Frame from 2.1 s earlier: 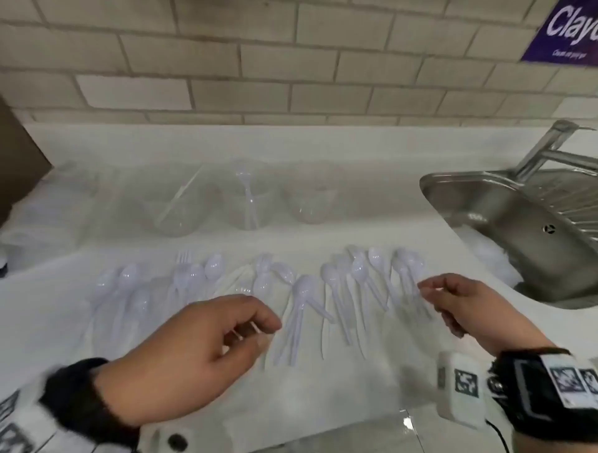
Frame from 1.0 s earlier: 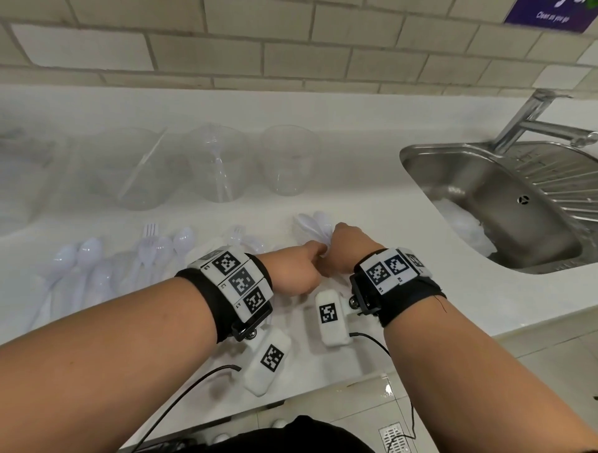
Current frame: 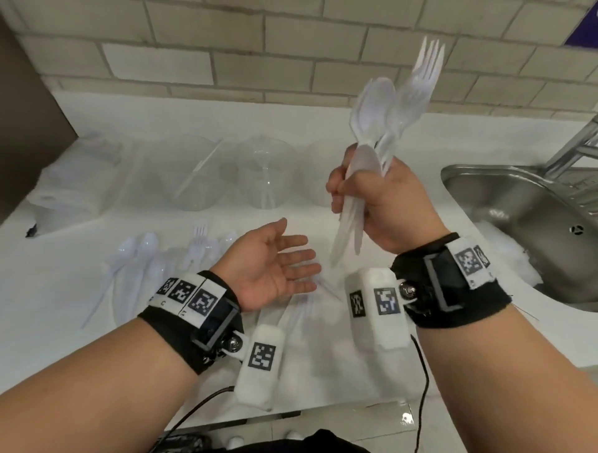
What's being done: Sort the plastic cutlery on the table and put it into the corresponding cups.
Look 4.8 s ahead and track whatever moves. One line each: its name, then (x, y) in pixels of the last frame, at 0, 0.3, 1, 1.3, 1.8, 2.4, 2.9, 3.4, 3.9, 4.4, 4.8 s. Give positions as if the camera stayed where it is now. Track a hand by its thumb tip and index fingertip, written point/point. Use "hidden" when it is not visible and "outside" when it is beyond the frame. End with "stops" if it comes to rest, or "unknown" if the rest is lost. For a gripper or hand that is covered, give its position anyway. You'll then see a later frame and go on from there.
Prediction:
bunch of white plastic cutlery: (374, 145) (304, 174) (253, 203) (232, 220) (212, 200) (155, 183) (160, 203) (178, 212) (174, 212) (110, 219) (109, 222)
bunch of white plastic knives: hidden hidden hidden hidden hidden hidden (214, 187) (180, 174) (199, 125) (163, 73) (171, 113)
left hand: (291, 223)/(312, 242) (265, 221)/(301, 236) (178, 142)/(192, 121) (214, 146)/(252, 160) (235, 191)/(237, 195) (185, 170)/(185, 182) (188, 197)/(182, 204) (220, 230)/(221, 207) (202, 217)/(199, 225) (133, 211)/(150, 212) (130, 214)/(144, 211)
right hand: (342, 188)/(344, 174) (274, 217)/(274, 200) (239, 259)/(236, 252) (214, 261)/(220, 262) (200, 265)/(205, 255) (191, 217)/(205, 226) (240, 218)/(236, 210) (172, 205)/(191, 211) (223, 98)/(219, 97) (179, 65)/(170, 60) (166, 116)/(172, 104)

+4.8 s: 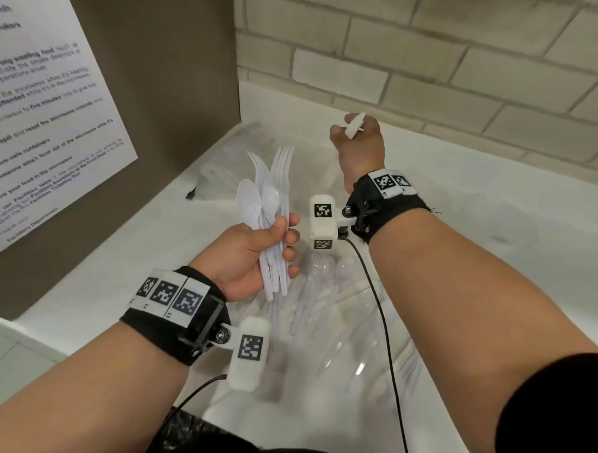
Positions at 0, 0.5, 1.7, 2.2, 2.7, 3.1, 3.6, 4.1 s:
bunch of white plastic cutlery: (268, 222) (295, 221) (335, 248) (345, 254) (353, 257) (365, 244) (369, 245) (348, 243)
bunch of white plastic knives: (351, 133) hidden (343, 187) stops
bunch of white plastic forks: hidden hidden (450, 161) (401, 221) (381, 218) (416, 192) (410, 208) (490, 136)
left hand: (287, 221)/(299, 222) (312, 225)/(323, 223) (352, 247)/(373, 251) (365, 255)/(375, 265) (370, 259)/(371, 256) (378, 264)/(362, 274) (380, 256)/(367, 268) (365, 238)/(358, 260)
right hand: (336, 129)/(344, 119) (358, 123)/(363, 111) (432, 149)/(440, 149) (372, 216)/(370, 220) (355, 233)/(356, 228) (388, 185)/(387, 193) (373, 203)/(384, 211) (502, 125)/(521, 104)

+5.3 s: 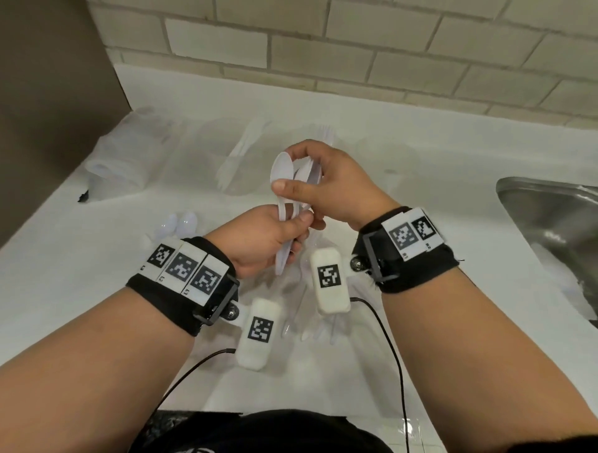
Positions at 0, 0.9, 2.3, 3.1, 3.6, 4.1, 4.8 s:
bunch of white plastic cutlery: (288, 205) (432, 106) (384, 159) stops
bunch of white plastic cutlery: (313, 313) (313, 313) (302, 278) (290, 259) (293, 263) (284, 261) (285, 188)
left hand: (311, 212)/(320, 227) (289, 246)/(284, 231) (286, 261)/(289, 246) (271, 242)/(285, 209) (275, 253)/(296, 237) (256, 222)/(266, 205) (286, 221)/(312, 229)
right hand: (273, 184)/(281, 160) (434, 57)/(443, 66) (282, 291)/(318, 277) (309, 282)/(306, 255) (305, 278)/(308, 257) (311, 275)/(301, 247) (274, 177)/(302, 123)

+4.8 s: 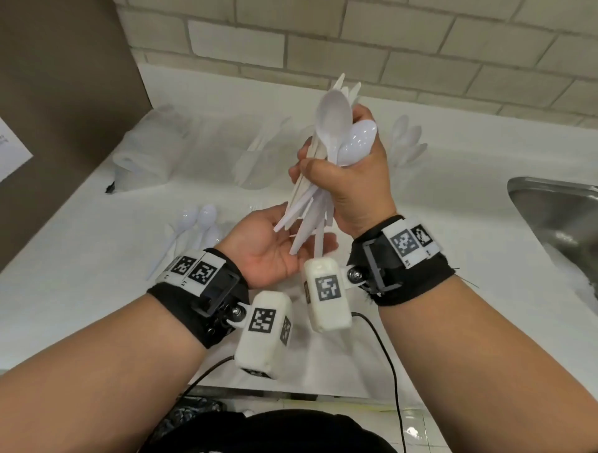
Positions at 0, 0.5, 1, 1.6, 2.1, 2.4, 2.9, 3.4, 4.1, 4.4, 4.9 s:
bunch of white plastic cutlery: (325, 163) (321, 168) (320, 171) (279, 196) (251, 197) (257, 206) (263, 196) (267, 199) (220, 177) (221, 172) (257, 155)
bunch of white plastic knives: hidden hidden hidden hidden hidden (261, 192) (285, 159) (310, 132) (275, 84) (266, 112) (268, 114)
left hand: (304, 211)/(328, 220) (283, 212)/(312, 231) (286, 187)/(323, 201) (311, 197)/(316, 202) (281, 186)/(277, 190) (287, 201)/(288, 194) (298, 199)/(288, 198) (296, 201)/(284, 209) (241, 168)/(250, 180) (244, 162)/(251, 176) (284, 154)/(278, 158)
right hand: (298, 167)/(325, 116) (291, 169)/(337, 88) (292, 187)/(295, 179) (252, 250)/(249, 246) (262, 160)/(271, 142) (249, 176)/(261, 163) (287, 134)/(292, 150) (316, 112)/(310, 122) (277, 75)/(275, 63) (266, 97)/(268, 88) (252, 148)/(266, 151)

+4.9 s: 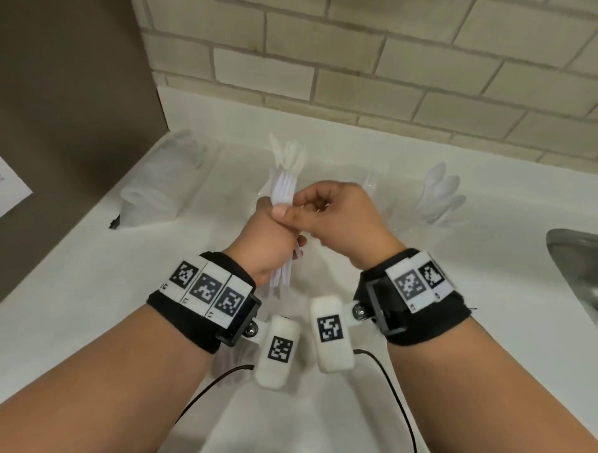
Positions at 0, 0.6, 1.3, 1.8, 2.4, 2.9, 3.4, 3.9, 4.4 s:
bunch of white plastic cutlery: (282, 219) (308, 223) (313, 244) (310, 241) (306, 228) (304, 224) (321, 229) (329, 232) (337, 239)
bunch of white plastic forks: hidden (326, 222) (348, 189) (356, 167) (437, 129) (358, 201) stops
left hand: (309, 208)/(300, 207) (320, 204)/(337, 202) (338, 234)/(340, 231) (333, 231)/(342, 229) (321, 217)/(334, 226) (320, 219)/(336, 215) (334, 220)/(341, 229) (346, 233)/(350, 239) (361, 242)/(354, 249)
right hand: (276, 207)/(291, 208) (337, 196)/(332, 199) (315, 200)/(321, 175) (322, 178)/(336, 177) (427, 118)/(435, 107) (354, 155)/(373, 140) (314, 199)/(336, 161) (334, 187)/(336, 170) (341, 202)/(347, 172)

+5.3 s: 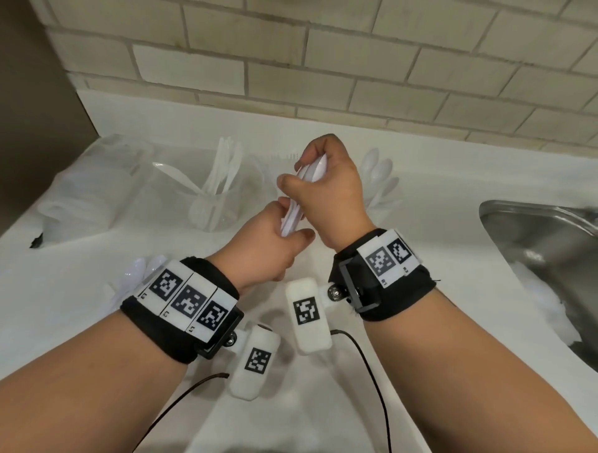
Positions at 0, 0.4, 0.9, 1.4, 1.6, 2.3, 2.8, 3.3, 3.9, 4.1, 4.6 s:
bunch of white plastic cutlery: (299, 198) (383, 133) (368, 191) stops
bunch of white plastic cutlery: (138, 278) (138, 278) (138, 278) (138, 278) (141, 325) (153, 302) (155, 304) (156, 296) (132, 310) (135, 309) (140, 298)
left hand: (311, 228)/(305, 213) (288, 243)/(273, 208) (164, 273)/(163, 262) (132, 340)/(85, 300) (142, 346)/(109, 304) (144, 300)/(143, 299) (106, 291)/(130, 263) (112, 316)/(101, 321) (124, 319)/(125, 305) (135, 319)/(134, 293) (138, 309)/(132, 290)
right hand: (284, 177)/(303, 160) (389, 92)/(405, 79) (360, 157)/(366, 162) (220, 276)/(245, 281) (193, 287)/(223, 296) (189, 317)/(188, 287) (202, 311)/(200, 275) (199, 300)/(204, 283) (173, 328)/(176, 280) (177, 320)/(177, 280) (172, 300)/(182, 277)

